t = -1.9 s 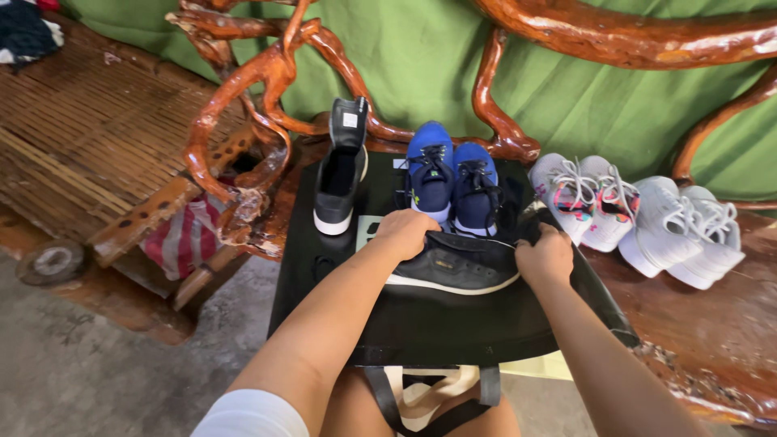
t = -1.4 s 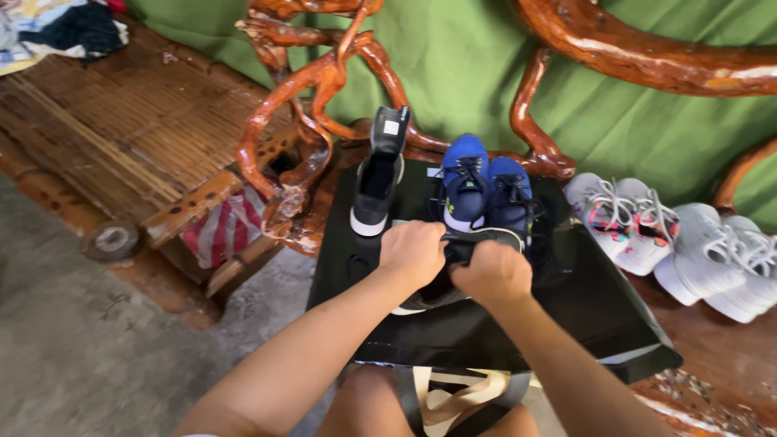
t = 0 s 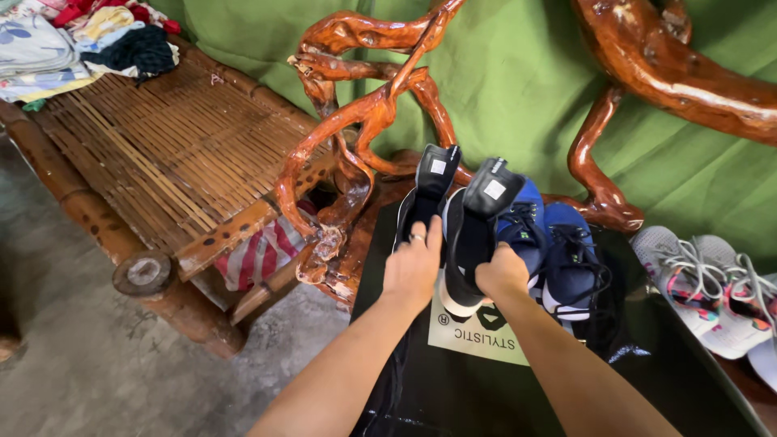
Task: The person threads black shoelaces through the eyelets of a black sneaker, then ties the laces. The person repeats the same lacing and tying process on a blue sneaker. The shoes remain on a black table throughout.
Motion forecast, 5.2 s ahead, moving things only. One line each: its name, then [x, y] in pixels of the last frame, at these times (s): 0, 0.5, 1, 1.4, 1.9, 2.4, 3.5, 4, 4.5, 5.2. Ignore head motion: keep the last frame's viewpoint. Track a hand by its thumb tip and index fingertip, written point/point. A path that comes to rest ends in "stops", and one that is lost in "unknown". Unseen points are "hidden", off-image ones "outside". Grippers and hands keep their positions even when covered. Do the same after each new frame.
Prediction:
black sneaker with white sole: [470, 240] [454, 227] [445, 222] [459, 229] stops
black sneaker with white sole: [422, 206] [404, 201] [427, 235] stops
black shoelace: [607, 318] [607, 318] [607, 318] [576, 251] [591, 204] [534, 168] [600, 190] [512, 224] [552, 236] [513, 243]
left hand: [421, 272]/[430, 228] [414, 270]/[414, 254] [464, 288]/[464, 267] [575, 277]/[560, 222] [511, 234]/[510, 230] [478, 54]/[481, 100] [548, 239]/[536, 249] [506, 127]/[491, 162] [568, 152]/[560, 172] [571, 54]/[574, 79]
right hand: [488, 265]/[495, 244] [468, 245]/[478, 230] [579, 269]/[619, 274] [579, 235]/[572, 246] [653, 185]/[632, 202] [574, 275]/[568, 287] unknown

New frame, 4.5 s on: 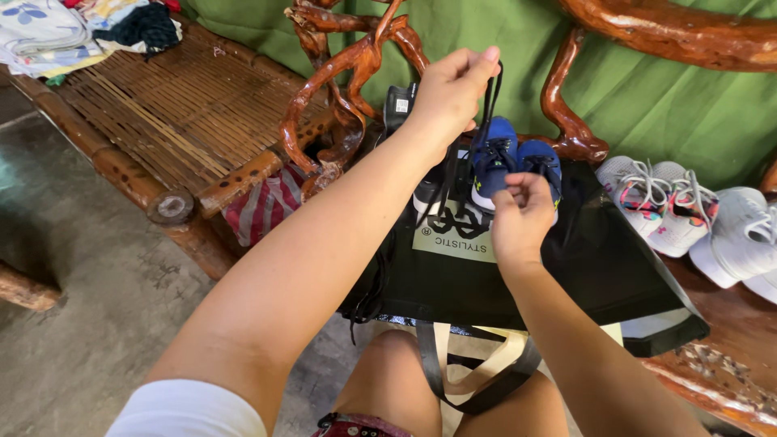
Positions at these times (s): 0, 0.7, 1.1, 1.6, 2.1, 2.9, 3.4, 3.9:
black shoelace: [483, 127] [451, 134] [478, 117] [467, 161] [425, 167] [412, 203] [408, 200] [425, 196]
black shoelace: [373, 289] [373, 289] [373, 289] [373, 289] [369, 277] [368, 199] [375, 188] [393, 183]
left hand: [493, 54]/[494, 79] outside outside [449, 118]/[443, 128] [396, 251]/[371, 244] [395, 156]/[384, 158] [404, 181]/[383, 175] [400, 182]/[391, 163]
right hand: [490, 196]/[493, 186] [436, 229]/[450, 234] [419, 196]/[468, 156] [480, 91]/[479, 104] [479, 104]/[454, 113] [435, 167]/[429, 162] [428, 170]/[434, 168] [438, 175]/[438, 171]

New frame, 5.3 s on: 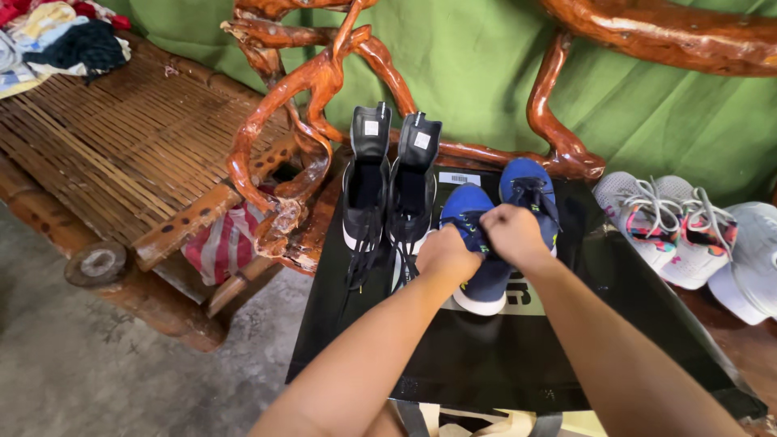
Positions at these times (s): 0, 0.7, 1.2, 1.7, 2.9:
blue sneaker: [477, 249] [489, 211] [470, 242] [467, 246] [482, 226]
left hand: [479, 255]/[455, 240] [474, 240]/[486, 216] [478, 236]/[476, 231] [462, 174]/[450, 175] [452, 252]/[458, 247]
right hand: [486, 216]/[484, 221] [504, 202]/[506, 196] [491, 242]/[491, 235] [570, 181]/[578, 201] [498, 167]/[493, 178]

